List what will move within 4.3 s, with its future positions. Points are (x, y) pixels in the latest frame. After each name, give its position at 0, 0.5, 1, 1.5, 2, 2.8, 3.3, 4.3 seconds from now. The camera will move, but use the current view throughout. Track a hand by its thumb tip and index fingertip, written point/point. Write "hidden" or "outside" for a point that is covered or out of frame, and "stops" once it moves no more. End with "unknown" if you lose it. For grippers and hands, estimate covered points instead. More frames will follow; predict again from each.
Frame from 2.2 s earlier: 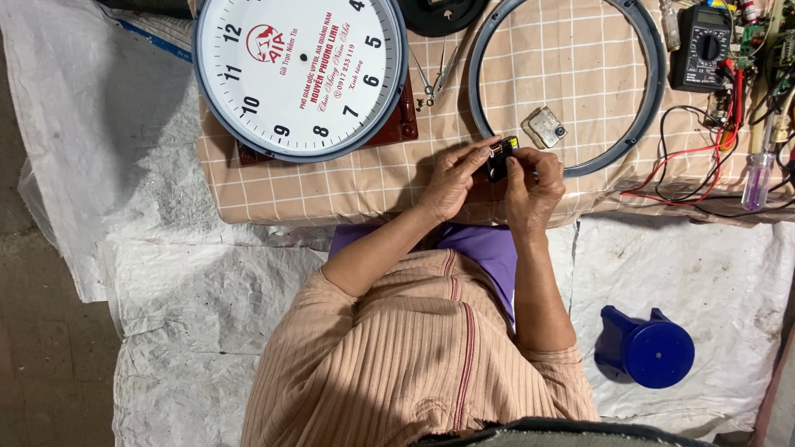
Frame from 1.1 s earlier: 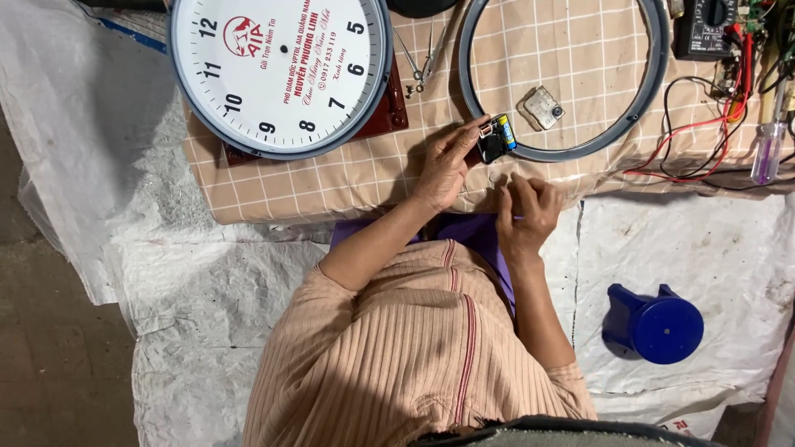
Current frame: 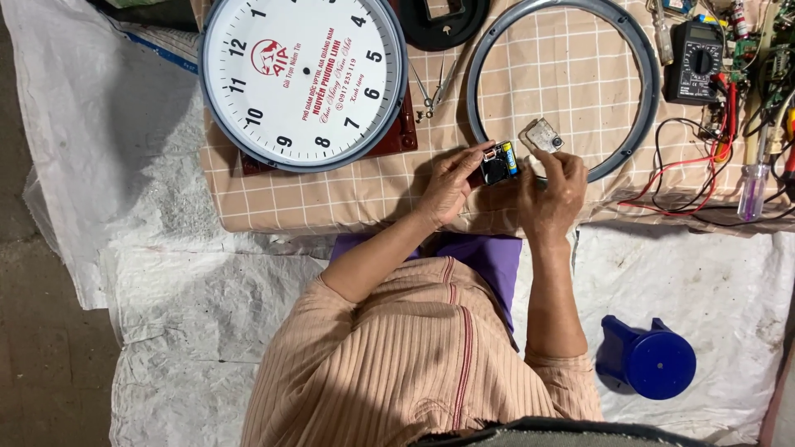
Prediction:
small black plastic plate: (496, 170) (498, 162) (494, 170) (573, 147) (559, 152) stops
small white gear: (520, 169) (530, 156) (530, 156) (530, 156) (530, 156) (502, 179) (499, 167) (500, 168)
right hand: (530, 165)/(533, 155) (490, 163)/(507, 157) (510, 165)/(512, 159) (575, 156)/(578, 151) (548, 164)/(549, 157) (512, 173)/(510, 173) (500, 172)/(501, 170) (549, 173)/(553, 167)

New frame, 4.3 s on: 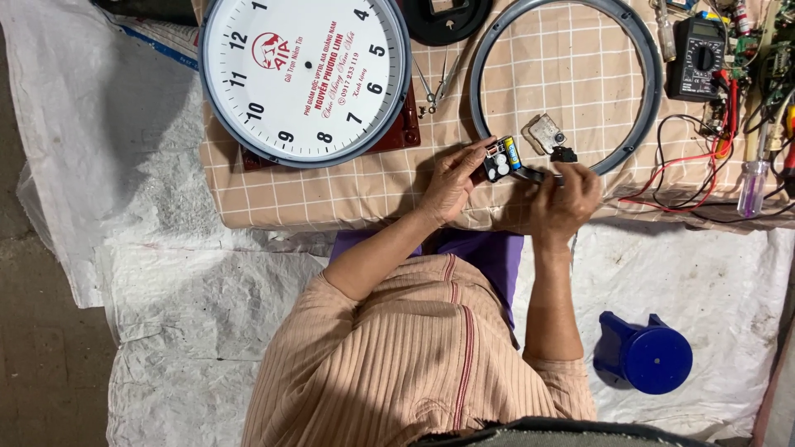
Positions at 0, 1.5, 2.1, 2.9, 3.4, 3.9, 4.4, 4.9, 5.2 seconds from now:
small black plastic plate: (564, 155) (529, 172) (528, 172) (499, 163) stops
right hand: (551, 174)/(556, 168) (533, 177)/(541, 167) (531, 176)/(540, 165) (495, 171)/(507, 158) (497, 174)/(509, 161) (501, 169)/(514, 160) (515, 167)/(524, 156) (505, 165)/(519, 155) (496, 167)/(511, 161)

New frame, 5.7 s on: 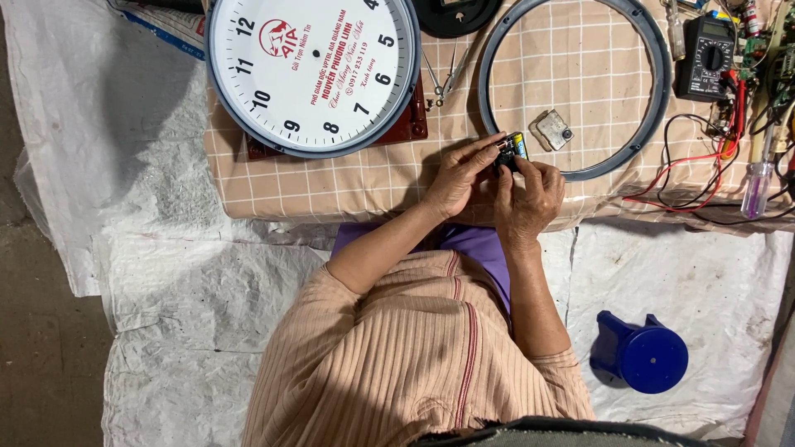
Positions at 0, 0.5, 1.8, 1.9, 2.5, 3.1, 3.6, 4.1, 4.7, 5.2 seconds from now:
left hand: (497, 149)/(501, 135) (499, 152)/(501, 133) (501, 157)/(502, 137) stops
right hand: (503, 166)/(517, 160) (512, 176)/(527, 165) (504, 176)/(517, 166) (505, 175)/(517, 165) (506, 170)/(521, 165) (503, 170)/(516, 165) (511, 169)/(515, 165) (537, 171)/(538, 165) (508, 169)/(509, 158) (553, 146)/(578, 126)

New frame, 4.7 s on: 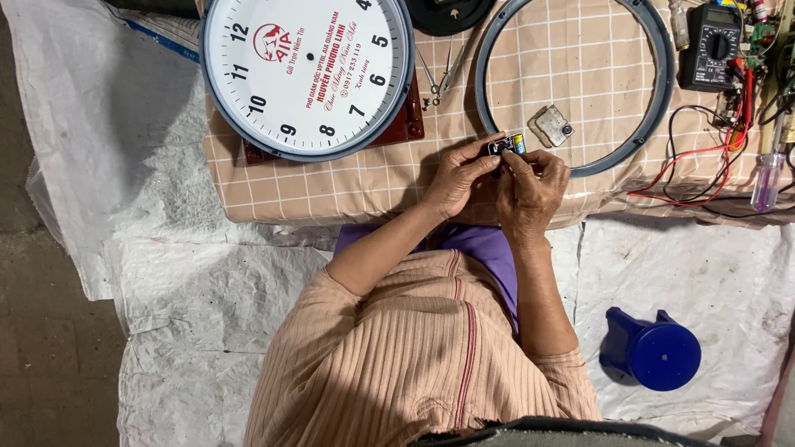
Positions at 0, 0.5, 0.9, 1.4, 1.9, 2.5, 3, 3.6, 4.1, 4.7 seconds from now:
black clock movement with battery: (507, 154) (507, 155) (509, 154) (508, 152) (510, 157) (507, 163) (508, 168) (505, 170) (504, 165) (505, 162)
translucent plastic movement cover: (550, 125) (550, 125) (548, 129) (559, 133) (512, 168) (507, 171) (506, 176) (502, 173) (503, 168) (504, 164)
left hand: (502, 162)/(499, 136) (501, 157)/(499, 132) (500, 153)/(500, 130) (497, 149)/(499, 128) (493, 155)/(497, 140) (496, 153)/(502, 141) (494, 155)/(499, 145) (485, 154)/(494, 153) (495, 159)/(500, 156) (484, 147)/(494, 149)
right hand: (505, 165)/(505, 153) (551, 140)/(577, 118) (556, 138)/(574, 117) (562, 142)/(575, 130) (522, 168)/(516, 161) (518, 161)/(515, 149) (514, 159)/(507, 155) (505, 156)/(494, 151) (504, 149)/(498, 137) (483, 182)/(510, 146)

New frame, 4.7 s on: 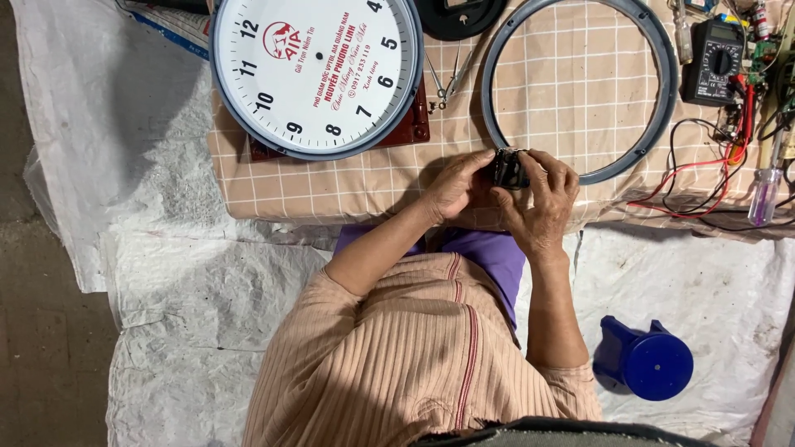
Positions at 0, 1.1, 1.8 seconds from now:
right hand: (488, 187)/(517, 153) (490, 185)/(517, 153) (517, 196)/(539, 186)

